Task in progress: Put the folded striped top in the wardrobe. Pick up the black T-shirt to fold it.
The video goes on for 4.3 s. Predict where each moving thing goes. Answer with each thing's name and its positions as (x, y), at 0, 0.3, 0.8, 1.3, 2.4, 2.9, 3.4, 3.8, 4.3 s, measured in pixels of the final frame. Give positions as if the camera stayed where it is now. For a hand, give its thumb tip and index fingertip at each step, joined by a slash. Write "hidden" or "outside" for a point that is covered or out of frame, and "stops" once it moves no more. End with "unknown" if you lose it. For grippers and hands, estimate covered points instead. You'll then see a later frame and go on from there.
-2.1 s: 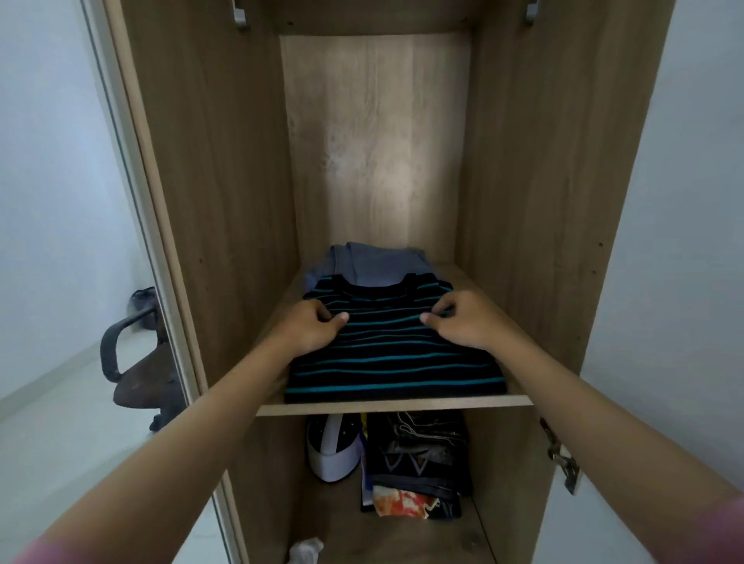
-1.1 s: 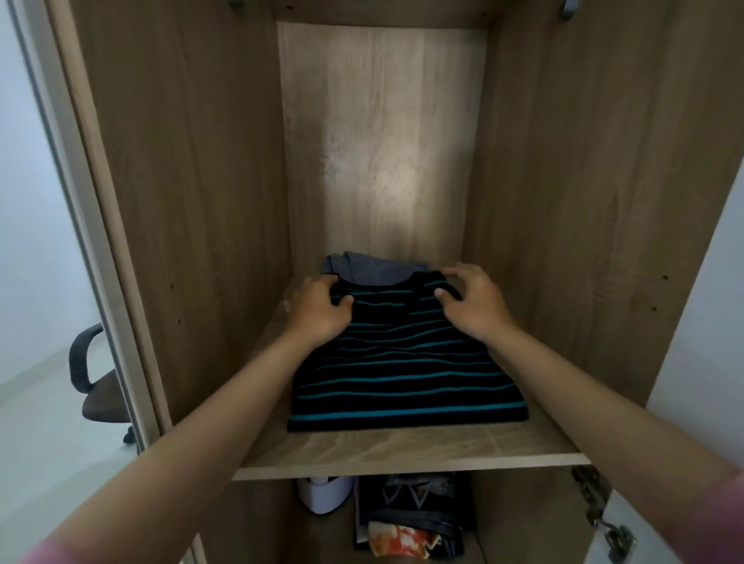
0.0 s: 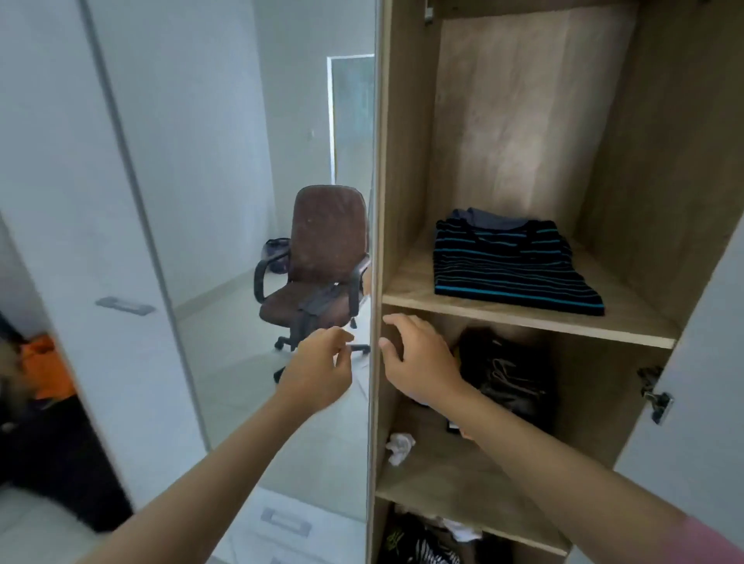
left hand: (348, 345)/(353, 336) (84, 485)/(95, 471) unknown
right hand: (382, 335)/(383, 317) (146, 451)/(152, 424) unknown

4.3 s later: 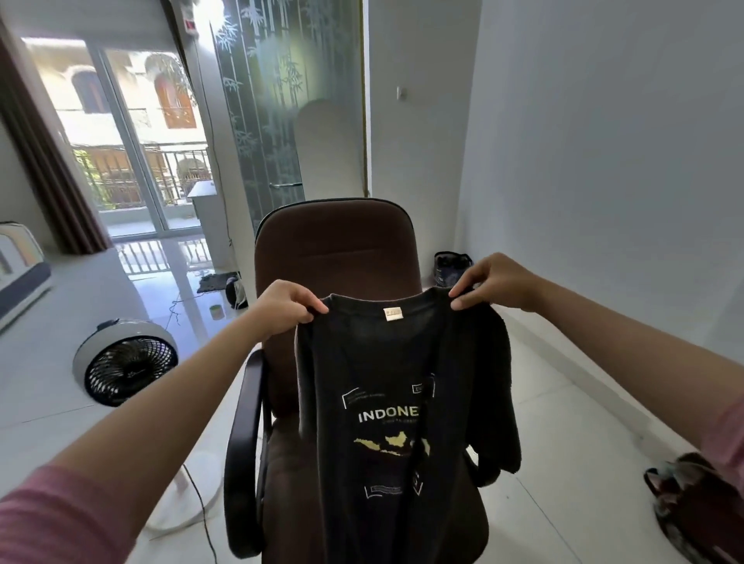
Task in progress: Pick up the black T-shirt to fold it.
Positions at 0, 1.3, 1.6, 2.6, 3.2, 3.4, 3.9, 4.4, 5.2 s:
black Indonesia T-shirt: (398, 430) (460, 388) (452, 400) (442, 391) (450, 391) (452, 402) (457, 416) (461, 418) (455, 412)
left hand: (304, 320)/(325, 315) (354, 243)/(345, 236) (349, 252)/(345, 237) (335, 249)/(351, 232) (325, 242)/(337, 223) (324, 245)/(337, 227) (323, 257)/(332, 245) (336, 271)/(345, 258) (337, 265)/(344, 253)
right hand: (455, 309)/(451, 298) (491, 233)/(538, 212) (484, 249)/(521, 225) (486, 242)/(508, 222) (502, 234)/(512, 215) (503, 242)/(517, 226) (502, 238)/(511, 220) (500, 240)/(517, 226) (490, 236)/(504, 222)

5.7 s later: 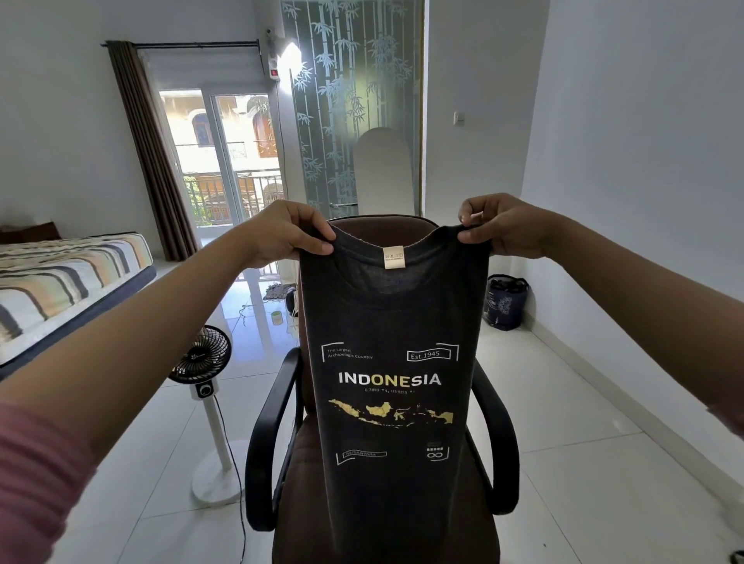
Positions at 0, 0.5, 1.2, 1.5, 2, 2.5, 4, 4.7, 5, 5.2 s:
black Indonesia T-shirt: (391, 390) (386, 369) (358, 279) (357, 270) (362, 365) (366, 509) (375, 507) (374, 502) (372, 493) (370, 493)
left hand: (325, 253)/(329, 239) (319, 249)/(324, 238) (324, 205)/(327, 196) (325, 219)/(329, 211) (332, 341)/(336, 334) outside (335, 452)/(327, 448) (337, 470)/(339, 458) (336, 463)/(342, 452) (337, 459)/(345, 446)
right hand: (461, 241)/(468, 228) (444, 233)/(432, 224) (406, 200)/(396, 192) (396, 214)/(393, 207) (403, 336)/(397, 334) (416, 549)/(404, 540) (418, 458)/(429, 454) (410, 470)/(407, 459) (401, 454)/(400, 444) (407, 454)/(404, 445)

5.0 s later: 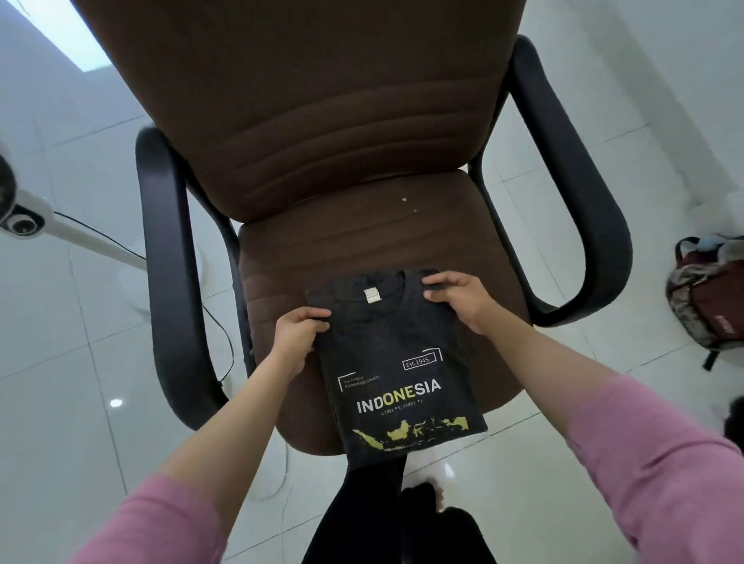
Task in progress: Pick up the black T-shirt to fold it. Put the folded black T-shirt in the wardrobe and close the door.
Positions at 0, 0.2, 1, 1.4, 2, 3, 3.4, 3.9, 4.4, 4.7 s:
black Indonesia T-shirt: (395, 370) (400, 393) outside hidden hidden hidden hidden hidden hidden hidden
left hand: (326, 330)/(331, 316) (330, 340)/(336, 318) outside unknown
right hand: (424, 299)/(421, 285) (443, 314)/(438, 302) unknown

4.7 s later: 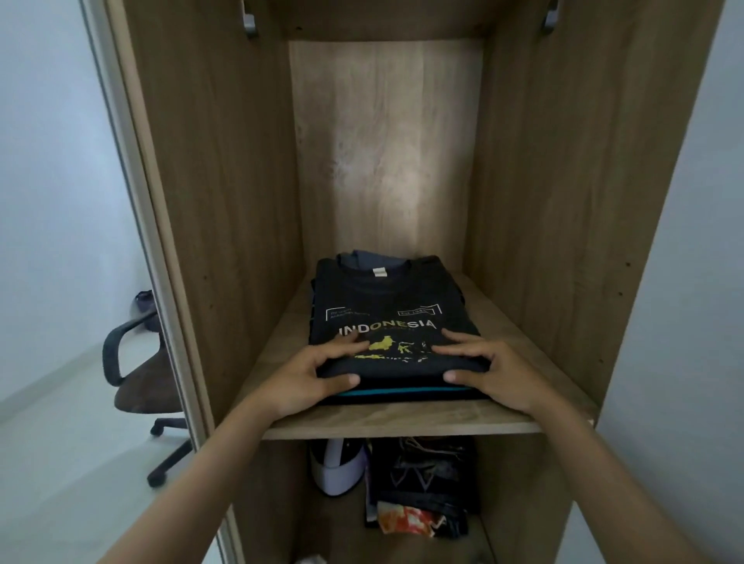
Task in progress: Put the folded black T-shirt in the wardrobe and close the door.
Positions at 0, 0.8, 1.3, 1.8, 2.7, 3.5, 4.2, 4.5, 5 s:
black Indonesia T-shirt: (389, 323) (381, 334) (424, 437) (424, 437) (424, 437) hidden hidden hidden hidden
white wardrobe door: (686, 314) (686, 314) (686, 314) hidden hidden (447, 536) (420, 431) (417, 438) (419, 446)
left hand: (360, 380)/(374, 341) (352, 393)/(360, 362) outside unknown
right hand: (443, 380)/(429, 349) (448, 389)/(465, 389) outside unknown

